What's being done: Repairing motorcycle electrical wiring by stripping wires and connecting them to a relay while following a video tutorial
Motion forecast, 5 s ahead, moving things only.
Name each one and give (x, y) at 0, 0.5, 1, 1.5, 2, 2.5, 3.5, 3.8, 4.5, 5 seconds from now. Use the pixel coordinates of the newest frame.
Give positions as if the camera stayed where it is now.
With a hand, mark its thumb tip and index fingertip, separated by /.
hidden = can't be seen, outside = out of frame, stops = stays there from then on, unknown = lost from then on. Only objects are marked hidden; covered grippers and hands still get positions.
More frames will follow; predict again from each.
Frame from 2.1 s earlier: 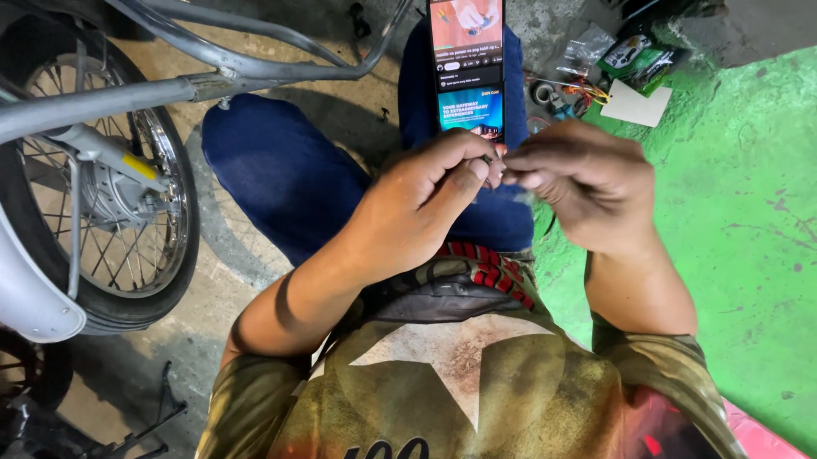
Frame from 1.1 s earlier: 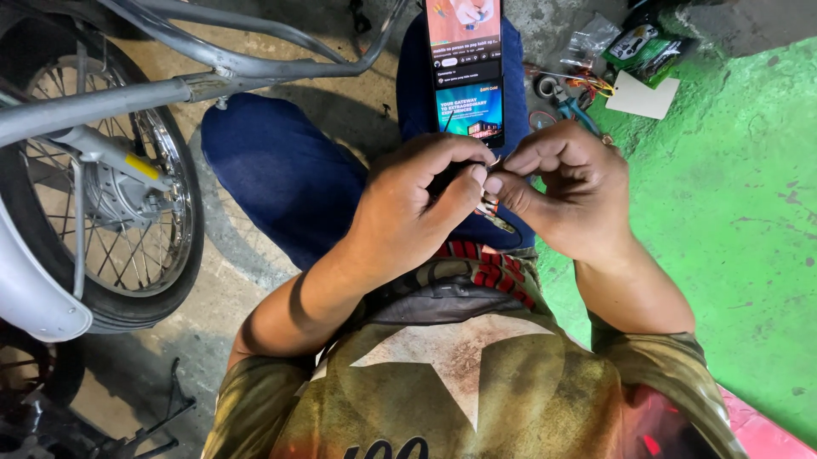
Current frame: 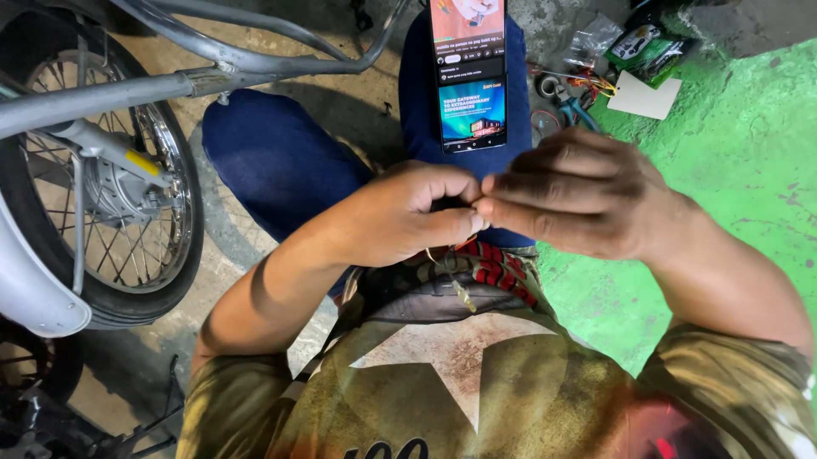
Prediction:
black module with yellow wires and switch: (460, 208) (459, 215) (470, 201) (435, 200) (451, 202) (418, 203) (404, 203) (409, 204) (396, 195) (388, 186)
left hand: (485, 219)/(473, 233) (476, 231)/(484, 236) (464, 205)/(451, 209) (449, 200)/(446, 192) (445, 204)/(428, 209) (436, 204)/(433, 196) (421, 201)/(417, 196) (422, 203)/(418, 198) (418, 200)/(414, 194) (407, 185)/(394, 204)
right hand: (493, 218)/(480, 207) (492, 232)/(487, 215) (486, 198)/(496, 198) (478, 176)/(479, 178) (468, 194)/(464, 195) (460, 197)/(455, 190) (451, 204)/(445, 196) (440, 196)/(447, 191) (447, 198)/(430, 188) (425, 176)/(439, 195)

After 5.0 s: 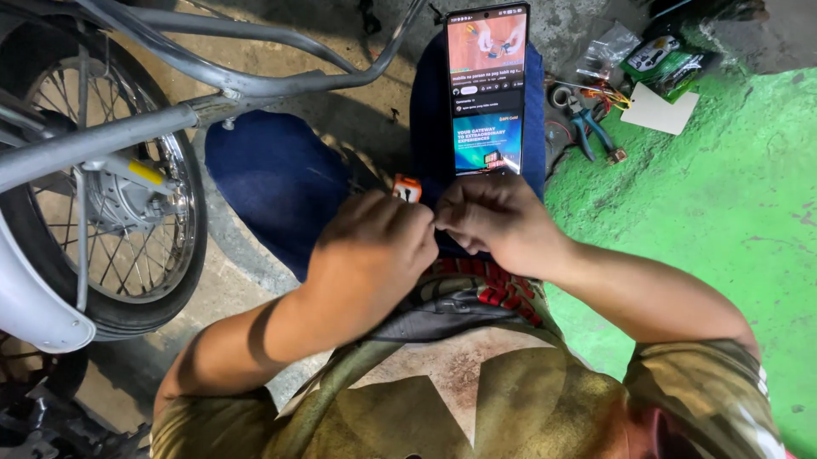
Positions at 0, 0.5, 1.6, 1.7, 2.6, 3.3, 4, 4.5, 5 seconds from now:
black module with yellow wires and switch: (400, 223) (392, 212) (392, 230) (390, 232) (390, 228) (380, 200) (374, 207) (282, 157) (217, 84)
orange relay with black wires: (406, 190) hidden hidden hidden hidden (416, 207) (394, 207) (376, 179) (351, 143)
left hand: (419, 221)/(406, 242) (419, 217)/(418, 219) (419, 232)/(418, 224) (418, 235)/(418, 231) (418, 231)/(419, 227) (412, 205)/(412, 205) (403, 174)/(400, 191) (313, 70)/(325, 92) outside/(218, 10)
right hand: (438, 212)/(451, 229) (451, 217)/(434, 202) (451, 238)/(439, 227) (453, 236)/(438, 226) (449, 238)/(434, 225) (441, 201)/(441, 167) (424, 143)/(430, 164) (338, 178)/(345, 140) (360, 49)/(386, 26)

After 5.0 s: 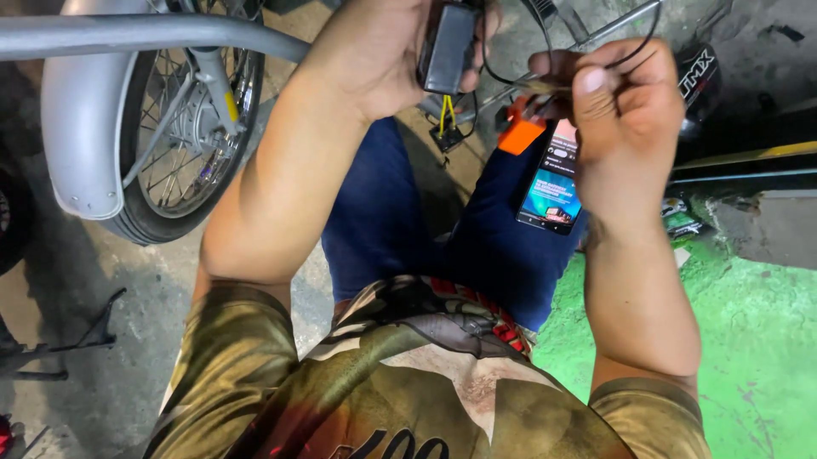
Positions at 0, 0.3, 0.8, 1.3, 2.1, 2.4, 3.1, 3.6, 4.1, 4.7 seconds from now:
black module with yellow wires and switch: (448, 51) (429, 55) (464, 7) (491, 48) (446, 61) (477, 95) (487, 159) (477, 125) (384, 174) (331, 159)
orange relay with black wires: (521, 130) (539, 108) (496, 85) (498, 63) (503, 18) (521, 83) (477, 183) (465, 195) (429, 199) (416, 205)
left hand: outside/(483, 9) outside/(472, 8) outside outside outside (429, 53)/(455, 12) (478, 180)/(483, 164) (456, 121)/(469, 100) (383, 178)/(389, 133) (324, 150)/(318, 125)
right hand: (581, 69)/(593, 67) (583, 48)/(590, 49) (533, 63)/(550, 18) (488, 132)/(499, 117) (506, 209)/(524, 214) (494, 242)/(469, 246) (467, 204)/(482, 161) (447, 213)/(449, 177) (422, 205)/(412, 186) (403, 199)/(401, 195)

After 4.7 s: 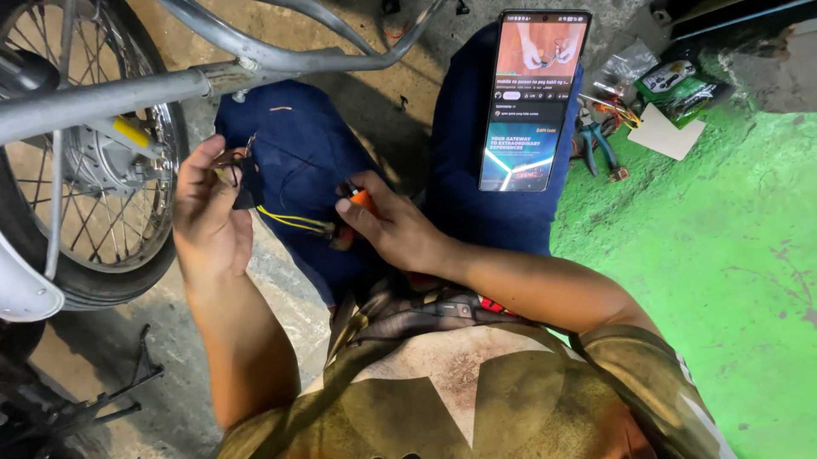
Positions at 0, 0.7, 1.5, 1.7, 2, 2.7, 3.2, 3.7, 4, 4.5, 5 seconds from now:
black module with yellow wires and switch: (244, 182) (238, 187) (253, 183) (257, 170) (244, 165) (261, 144) (250, 153) (233, 163) (229, 158) (233, 174) (240, 173)
orange relay with black wires: (361, 200) (359, 199) (357, 229) (347, 231) (351, 201) (365, 187) (366, 188) (353, 190) (348, 189) (356, 194) (365, 189)
left hand: (233, 173)/(216, 143) (209, 228)/(219, 221) (326, 253)/(276, 227) (313, 256)/(272, 223) (283, 247)/(273, 227) (324, 244)/(287, 230) (307, 231)/(265, 230) (307, 205)/(259, 213) (300, 219)/(254, 207) (312, 219)/(267, 212) (318, 223)/(282, 202)
right hand: (341, 204)/(342, 191) (345, 195)/(345, 190) (337, 217)/(348, 211) (330, 222)/(332, 214) (331, 201)/(329, 189) (331, 202)/(333, 187) (332, 200)/(330, 182) (350, 204)/(330, 163) (347, 209)/(333, 163) (342, 211)/(335, 168) (348, 202)/(343, 161)

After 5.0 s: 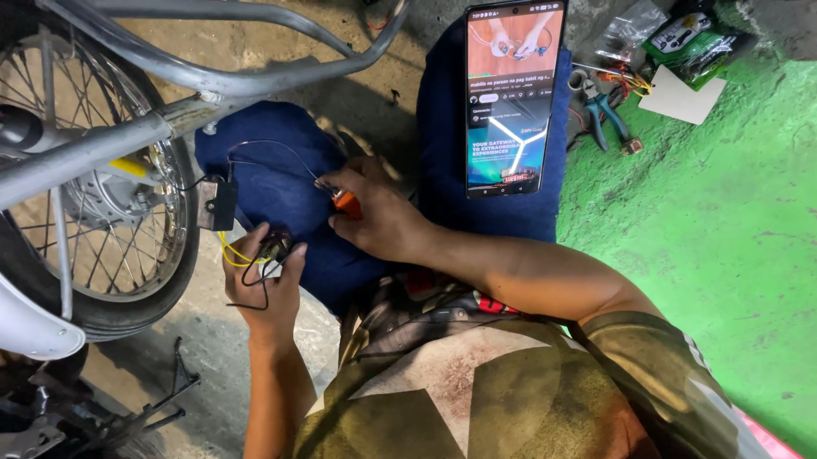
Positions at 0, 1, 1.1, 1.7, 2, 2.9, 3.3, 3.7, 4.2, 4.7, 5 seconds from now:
black module with yellow wires and switch: (216, 205) (222, 202) (219, 203) (209, 202) (209, 198) (244, 198) (246, 203) stops
orange relay with black wires: (346, 204) (348, 202) (347, 201) (336, 193) (348, 187) (348, 238) stops
left hand: (304, 242)/(264, 226) (317, 242)/(265, 220) (312, 242)/(264, 220) (283, 252)/(241, 240) (268, 303)/(211, 249) (279, 237)/(237, 216) (280, 240)/(242, 224) stops
right hand: (330, 220)/(321, 177) (328, 219)/(330, 179) (327, 219)/(328, 184) (332, 202)/(333, 178) (343, 201)/(346, 176) (323, 202)/(340, 223) (332, 201)/(323, 193) stops

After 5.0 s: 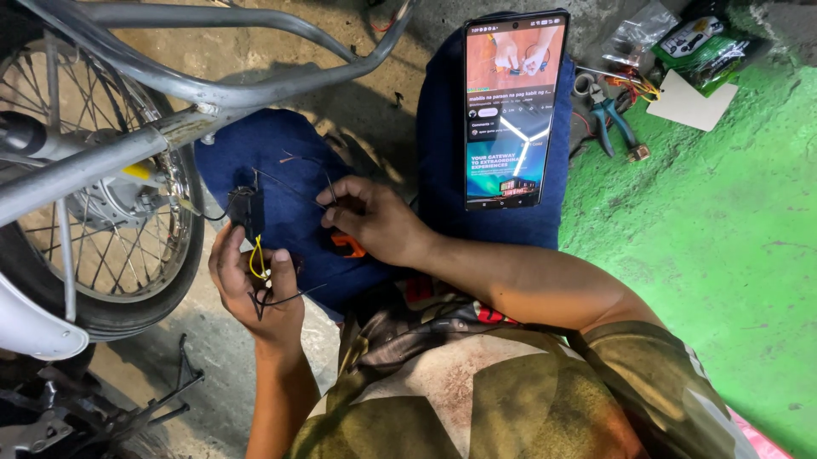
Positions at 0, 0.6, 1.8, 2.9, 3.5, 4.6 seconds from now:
black module with yellow wires and switch: (246, 212) (246, 210) (238, 192) stops
orange relay with black wires: (347, 245) (348, 244) (348, 234) (339, 227) (345, 219) (339, 216)
left hand: (278, 250)/(237, 234) (279, 251)/(239, 233) (284, 249)/(251, 244) (287, 259)/(243, 249) stops
right hand: (331, 214)/(317, 202) (332, 213)/(318, 202) (337, 200)/(331, 184) (337, 190)/(334, 177) (340, 191)/(339, 182) (343, 185)/(340, 180)

